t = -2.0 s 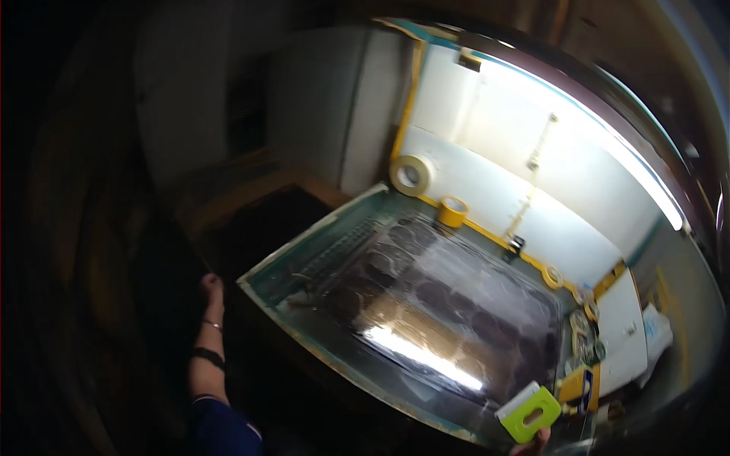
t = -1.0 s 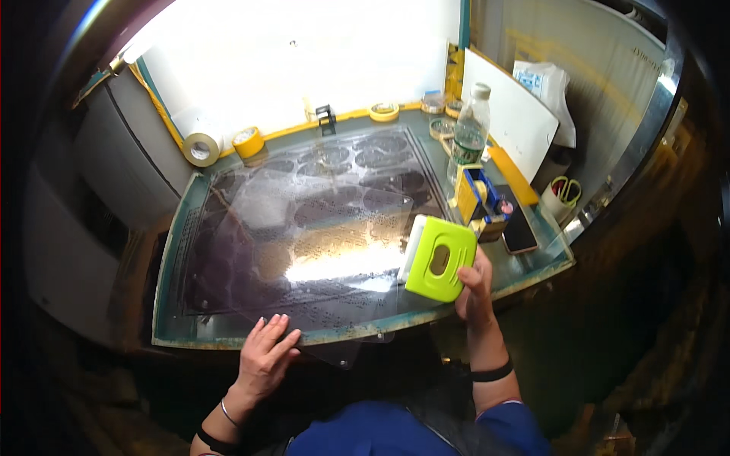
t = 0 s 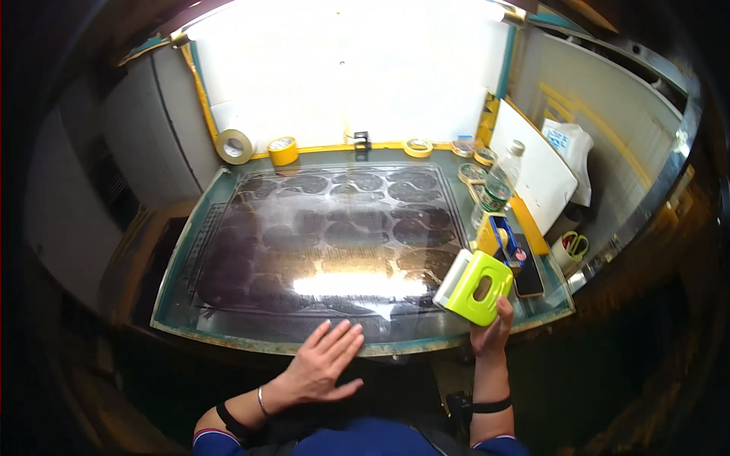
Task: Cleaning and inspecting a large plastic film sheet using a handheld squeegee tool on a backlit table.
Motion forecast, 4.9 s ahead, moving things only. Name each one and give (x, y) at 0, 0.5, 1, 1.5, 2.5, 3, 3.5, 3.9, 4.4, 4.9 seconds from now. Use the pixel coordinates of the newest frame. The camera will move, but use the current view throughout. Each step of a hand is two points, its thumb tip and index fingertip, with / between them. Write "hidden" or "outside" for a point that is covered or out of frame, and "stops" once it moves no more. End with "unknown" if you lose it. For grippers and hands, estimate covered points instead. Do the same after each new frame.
lime green hole punch: (476, 287) (483, 285) (481, 282) (476, 283) (468, 286) (426, 316) (396, 327) (395, 327) (389, 331) (415, 297)
transparent printed film sheets: (336, 274) (311, 288) (317, 283) (307, 303) (305, 290) (282, 291) (292, 296) (295, 295) (297, 298) (299, 312)
left hand: (357, 371)/(360, 343) (310, 361)/(314, 354) (343, 352)/(357, 337) (330, 384)/(331, 368) (316, 364)/(322, 362) (313, 352)/(321, 347) (319, 357)/(327, 352) (320, 358)/(328, 352) (320, 361)/(327, 355) (321, 384)/(330, 380)
right hand: (502, 299)/(490, 277) (508, 300)/(497, 279) (505, 291)/(496, 265) (505, 297)/(489, 274) (495, 299)/(483, 277) (460, 314)/(437, 302) (425, 328)/(406, 315) (424, 328)/(405, 315) (417, 333)/(406, 318) (444, 298)/(424, 285)

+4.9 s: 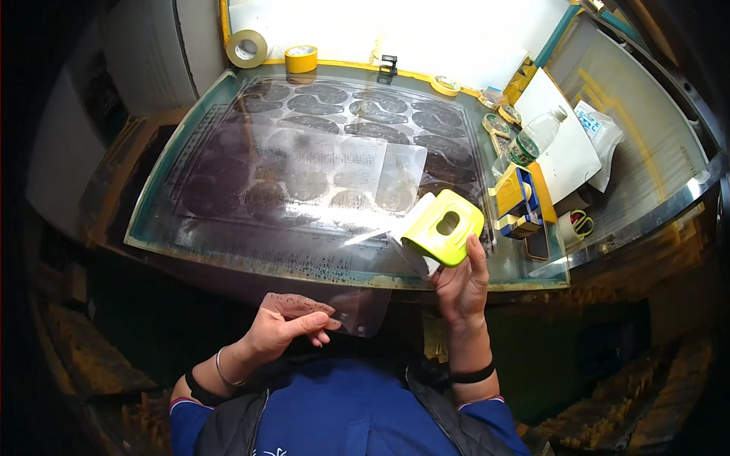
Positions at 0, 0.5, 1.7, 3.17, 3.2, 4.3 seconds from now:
lime green hole punch: (440, 229) (439, 223) (489, 193) (446, 224) (444, 224) (467, 223)
transparent printed film sheets: (302, 228) (305, 228) (325, 240) (307, 230) (307, 230) (296, 225)
left hand: (319, 317)/(329, 312) (319, 328)/(328, 323) (302, 361)/(308, 358) (297, 344)/(305, 341) (298, 344)/(305, 340) (307, 336)/(309, 331)
right hand: (474, 235)/(449, 218) (473, 232)/(449, 212) (524, 207)/(502, 188) (482, 237)/(459, 214) (479, 237)/(456, 216) (492, 241)/(478, 222)

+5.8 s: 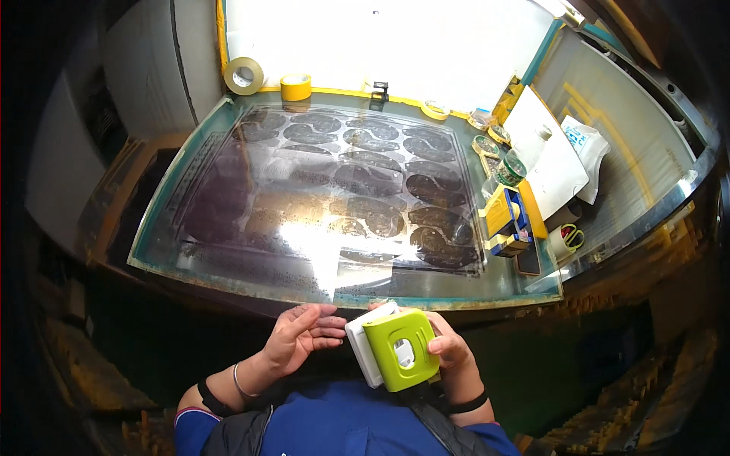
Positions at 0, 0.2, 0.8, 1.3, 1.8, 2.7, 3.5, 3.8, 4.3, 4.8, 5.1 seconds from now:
lime green hole punch: (397, 348) (404, 339) (406, 281) (402, 279) (397, 285) (422, 249) (452, 233) (475, 216) (472, 212) (467, 213) (465, 217)
transparent printed film sheets: (291, 234) (289, 234) (287, 229) (288, 227) (293, 232) hidden (310, 255) (318, 260) stops
left hand: (319, 312)/(331, 308) (311, 299)/(322, 308) (315, 300)/(321, 287) (317, 300)/(323, 288) (319, 307)/(324, 295) unknown
right hand: (436, 346)/(385, 312) (447, 331)/(399, 300) (441, 284)/(414, 270) (437, 282)/(408, 267) (432, 290)/(413, 272) (454, 257)/(429, 241) (486, 246)/(467, 226) (508, 230)/(484, 211) (508, 227)/(483, 208) (502, 229)/(481, 210) (494, 234)/(475, 214)

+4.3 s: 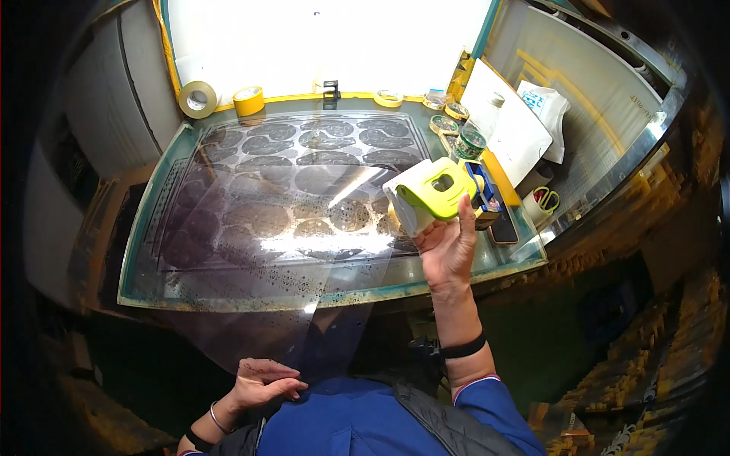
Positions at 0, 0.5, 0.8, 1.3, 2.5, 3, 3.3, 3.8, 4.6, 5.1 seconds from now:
lime green hole punch: (432, 190) (427, 192) (426, 197) (397, 236) (327, 328) (355, 377) (393, 361) (435, 313) (376, 333) (412, 269)
transparent printed film sheets: (291, 268) (290, 267) (288, 265) (278, 258) (255, 264) (266, 238) (276, 226) (228, 177) (272, 270) (270, 241)
left hand: (293, 383)/(296, 377) (291, 383)/(294, 377) (288, 380)/(290, 374) (296, 366)/(299, 359) (316, 372)/(331, 370) (280, 182)/(273, 163) (274, 184)/(266, 174) (118, 167)/(123, 179) (285, 341)/(289, 341) (294, 303)/(301, 294)
right hand: (471, 199)/(443, 185) (465, 203)/(442, 188) (457, 208)/(436, 192) (429, 246)/(408, 229) (360, 313)/(322, 308) (394, 390)/(327, 329) (430, 373)/(369, 320) (472, 318)/(422, 271) (406, 330)/(368, 303) (442, 271)/(423, 260)

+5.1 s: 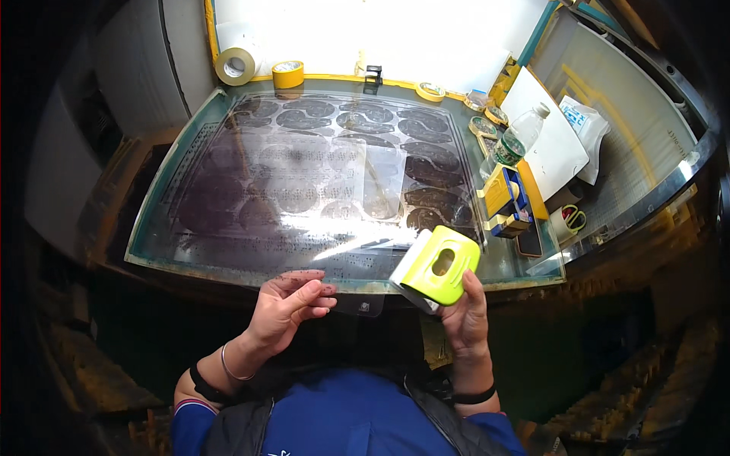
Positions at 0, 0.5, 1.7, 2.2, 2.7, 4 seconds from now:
lime green hole punch: (438, 266) (411, 267) (433, 233) (427, 232) (443, 225) (470, 199)
transparent printed film sheets: (297, 217) (300, 213) (299, 234) (301, 236) (305, 242) (315, 249)
left hand: (313, 283)/(321, 276) (314, 282)/(321, 273) (307, 319)/(315, 311) (310, 323)/(318, 314) (304, 339)/(311, 334) (288, 361)/(293, 358)
right hand: (469, 272)/(450, 258) (446, 271)/(420, 256) (466, 240)/(441, 224) (458, 240)/(436, 223) (474, 233)/(451, 218) (503, 211)/(482, 194)

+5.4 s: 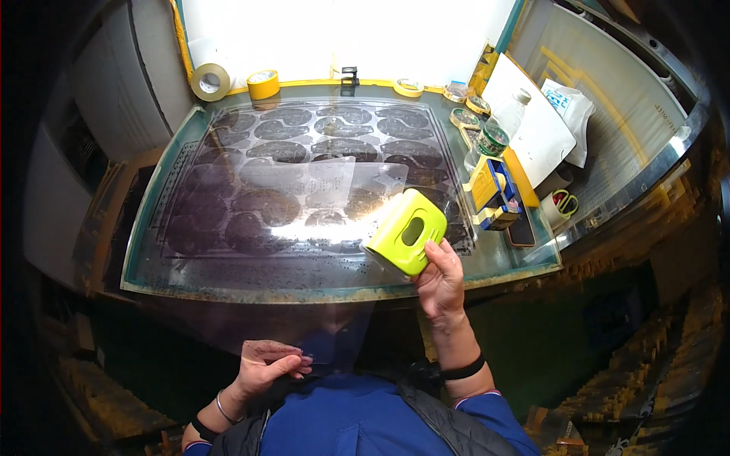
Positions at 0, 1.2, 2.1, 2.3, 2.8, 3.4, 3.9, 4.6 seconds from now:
lime green hole punch: (407, 233) (403, 302) (389, 267) (388, 267) (390, 280) (411, 233) (405, 239) (468, 195)
transparent printed film sheets: (291, 253) (270, 227) (269, 233) (270, 233) (276, 242) (284, 250) (288, 252) (306, 257)
left hand: (295, 359)/(300, 353) (300, 303)/(308, 297) (306, 304)/(306, 289) (306, 305)/(307, 289) (305, 321)/(304, 309) (313, 344)/(313, 335) (313, 347)/(314, 340) (301, 376)/(301, 370)
right hand: (435, 243)/(424, 229) (442, 299)/(402, 274) (427, 269)/(399, 257) (425, 270)/(397, 258) (424, 278)/(404, 259) (447, 239)/(420, 224) (441, 247)/(422, 231) (504, 207)/(481, 189)

